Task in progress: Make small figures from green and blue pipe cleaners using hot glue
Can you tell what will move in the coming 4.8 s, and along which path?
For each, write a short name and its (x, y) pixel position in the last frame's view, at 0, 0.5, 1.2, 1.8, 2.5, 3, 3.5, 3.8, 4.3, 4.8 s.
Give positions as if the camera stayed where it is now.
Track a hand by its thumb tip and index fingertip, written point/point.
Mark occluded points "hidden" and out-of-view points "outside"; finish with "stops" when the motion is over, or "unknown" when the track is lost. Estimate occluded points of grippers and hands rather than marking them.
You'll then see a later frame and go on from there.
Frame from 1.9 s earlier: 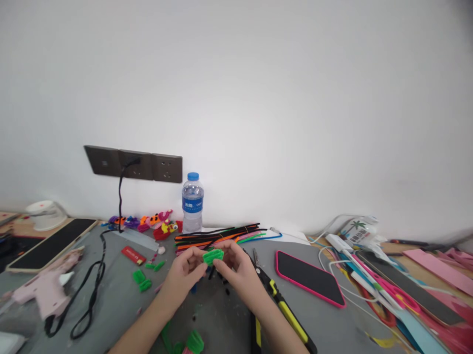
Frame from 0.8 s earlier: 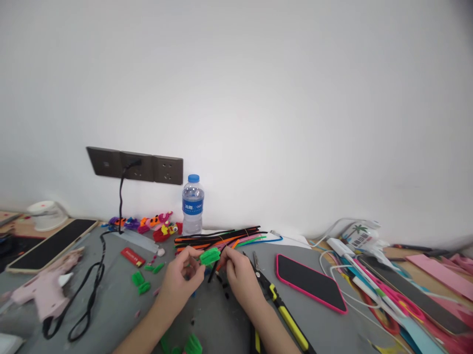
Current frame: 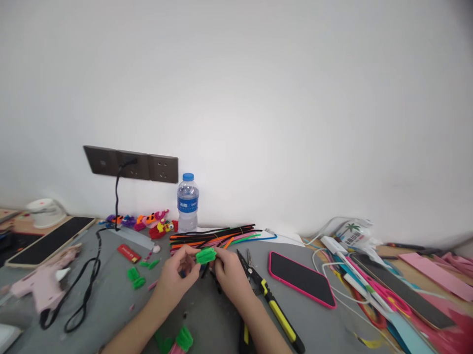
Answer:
right hand: (218, 260)/(210, 267) (217, 261)/(208, 268) (216, 261)/(207, 267) (216, 262)/(206, 267) (215, 263)/(204, 265) (215, 263)/(202, 263) (215, 264)/(203, 266) (215, 264)/(204, 267) (215, 262)/(204, 266) (216, 248)/(208, 247)

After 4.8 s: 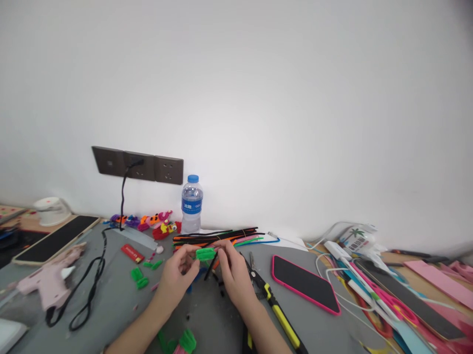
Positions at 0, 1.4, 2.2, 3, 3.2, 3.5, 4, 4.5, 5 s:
right hand: (221, 251)/(212, 249) (209, 259)/(205, 252) (208, 259)/(205, 254) stops

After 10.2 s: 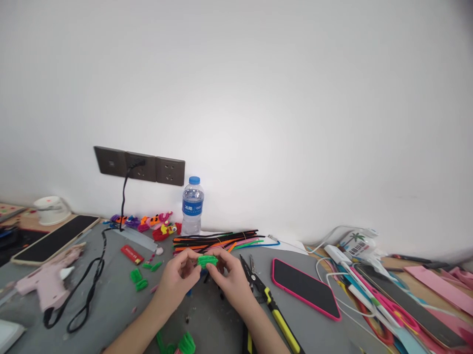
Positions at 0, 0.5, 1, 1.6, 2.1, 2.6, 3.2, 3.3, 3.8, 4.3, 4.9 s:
folded green pipe cleaner figure: (208, 261) (208, 260) (208, 261) (207, 260) (208, 259) (209, 260) (213, 258) (212, 259) (209, 265) (206, 267) (206, 270)
left hand: (200, 266)/(202, 264) (200, 266)/(202, 265) (201, 266)/(202, 265) (201, 266)/(202, 266) (201, 267)/(201, 266) (202, 266)/(202, 264) (208, 265)/(208, 260) (202, 256)/(206, 260) (209, 272)/(201, 267) (205, 273)/(206, 264) (203, 276)/(202, 270)
right hand: (209, 264)/(204, 258) (208, 264)/(204, 259) (209, 264)/(204, 258) (208, 264)/(204, 259) (208, 263)/(204, 255) (210, 263)/(210, 254) (216, 256)/(212, 249) (215, 258)/(210, 249) (213, 268)/(212, 249) (214, 261)/(212, 253) (208, 277)/(206, 268)

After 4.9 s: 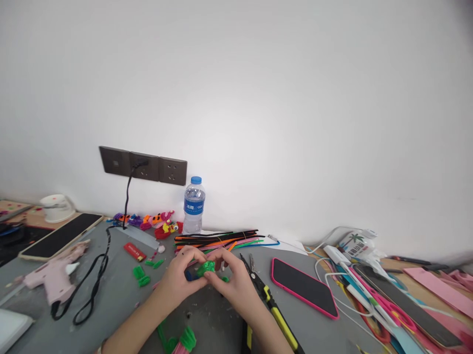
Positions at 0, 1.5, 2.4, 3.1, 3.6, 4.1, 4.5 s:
folded green pipe cleaner figure: (207, 267) (202, 261) (200, 253) (198, 251) (189, 257) stops
black and yellow snips: (260, 293) (256, 290) (258, 272) (261, 258) (258, 258) stops
left hand: (204, 274)/(203, 267) (205, 258)/(210, 253) (198, 247)/(206, 251) (195, 245)/(204, 243) (187, 248)/(198, 249) (189, 249)/(198, 255) (189, 249)/(197, 258)
right hand: (209, 274)/(207, 265) (251, 265)/(256, 263) (270, 243)/(273, 246) (257, 238)/(252, 227) (251, 242)/(247, 237) stops

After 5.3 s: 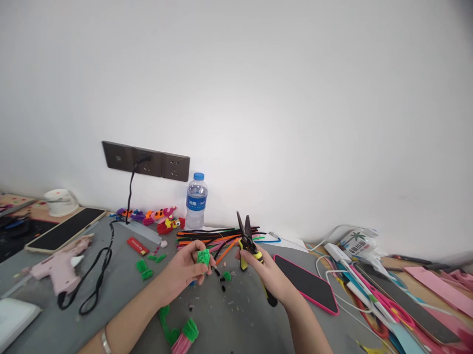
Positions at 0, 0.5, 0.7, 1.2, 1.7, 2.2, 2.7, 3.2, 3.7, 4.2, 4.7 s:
folded green pipe cleaner figure: (203, 258) (205, 258) (207, 254) (196, 243) (197, 244) (197, 246) (197, 247) (197, 245) (199, 248) (198, 249) (202, 253)
black and yellow snips: (252, 255) (241, 254) (243, 253) (232, 259) (227, 262) (228, 261) (230, 260) (227, 259) (225, 262) (227, 261) (233, 269)
left hand: (212, 265)/(204, 256) (213, 266)/(209, 255) (211, 260)/(211, 247) (201, 245)/(192, 241) (200, 247)/(191, 245) (199, 249)/(191, 247) (200, 249)/(192, 247) (202, 248)/(193, 246) (203, 251)/(192, 250) (204, 253)/(193, 252) (206, 257)/(196, 255)
right hand: (243, 249)/(240, 250) (237, 257)/(239, 254) (239, 256)/(239, 251) (230, 264)/(230, 255) (226, 269)/(226, 259) (226, 267)/(226, 260) (226, 266)/(228, 261) (223, 265)/(225, 260) (224, 268)/(223, 262) (224, 267)/(224, 262) (234, 278)/(232, 272)

